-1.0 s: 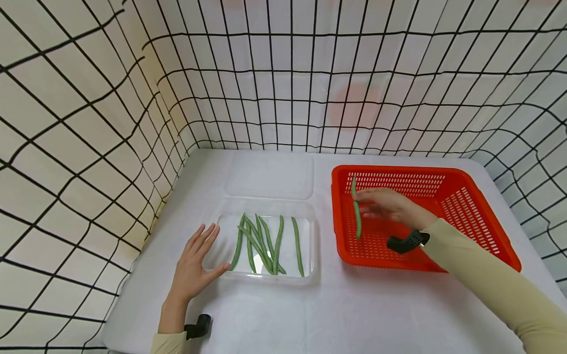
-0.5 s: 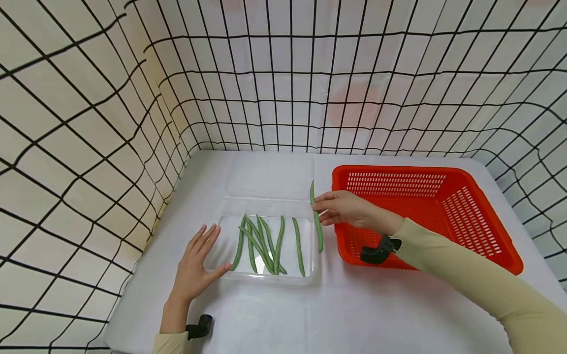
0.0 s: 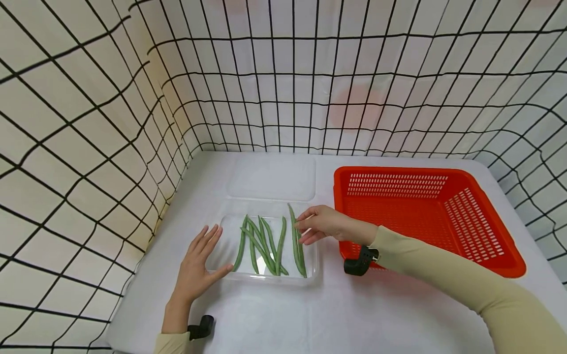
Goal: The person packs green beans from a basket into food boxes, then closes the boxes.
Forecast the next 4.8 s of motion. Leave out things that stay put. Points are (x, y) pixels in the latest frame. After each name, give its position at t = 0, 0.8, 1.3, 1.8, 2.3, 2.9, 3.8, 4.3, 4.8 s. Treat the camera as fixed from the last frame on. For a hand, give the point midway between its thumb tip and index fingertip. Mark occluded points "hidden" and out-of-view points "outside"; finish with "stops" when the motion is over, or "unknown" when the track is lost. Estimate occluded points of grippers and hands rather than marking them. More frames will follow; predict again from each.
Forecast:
clear plastic box lid: (272, 177) (272, 177) (272, 177) (272, 177) (270, 178) (262, 146) (246, 161) (243, 212) (254, 243)
left hand: (232, 247) (226, 217) (256, 177) (257, 184) (253, 179) (225, 147) (199, 152) (199, 215) (213, 255)
right hand: (301, 223) (304, 176) (294, 174) (294, 186) (297, 181) (311, 142) (319, 138) (299, 206) (297, 261)

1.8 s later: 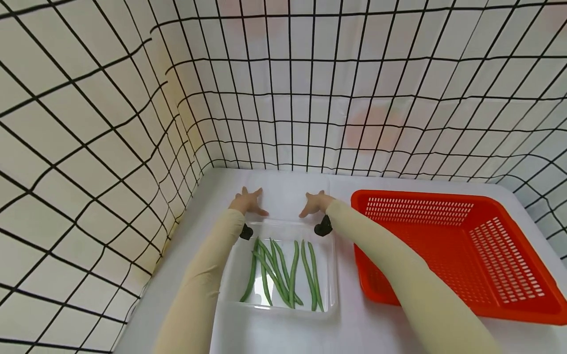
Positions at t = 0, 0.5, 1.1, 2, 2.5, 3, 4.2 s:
clear plastic box lid: (283, 198) (284, 199) (279, 167) (264, 185) (261, 243) (270, 274) (277, 261)
left hand: (269, 202) (265, 197) (239, 165) (213, 172) (211, 239) (224, 280) (238, 279)
right hand: (307, 205) (310, 200) (328, 162) (339, 161) (317, 234) (313, 292) (311, 286)

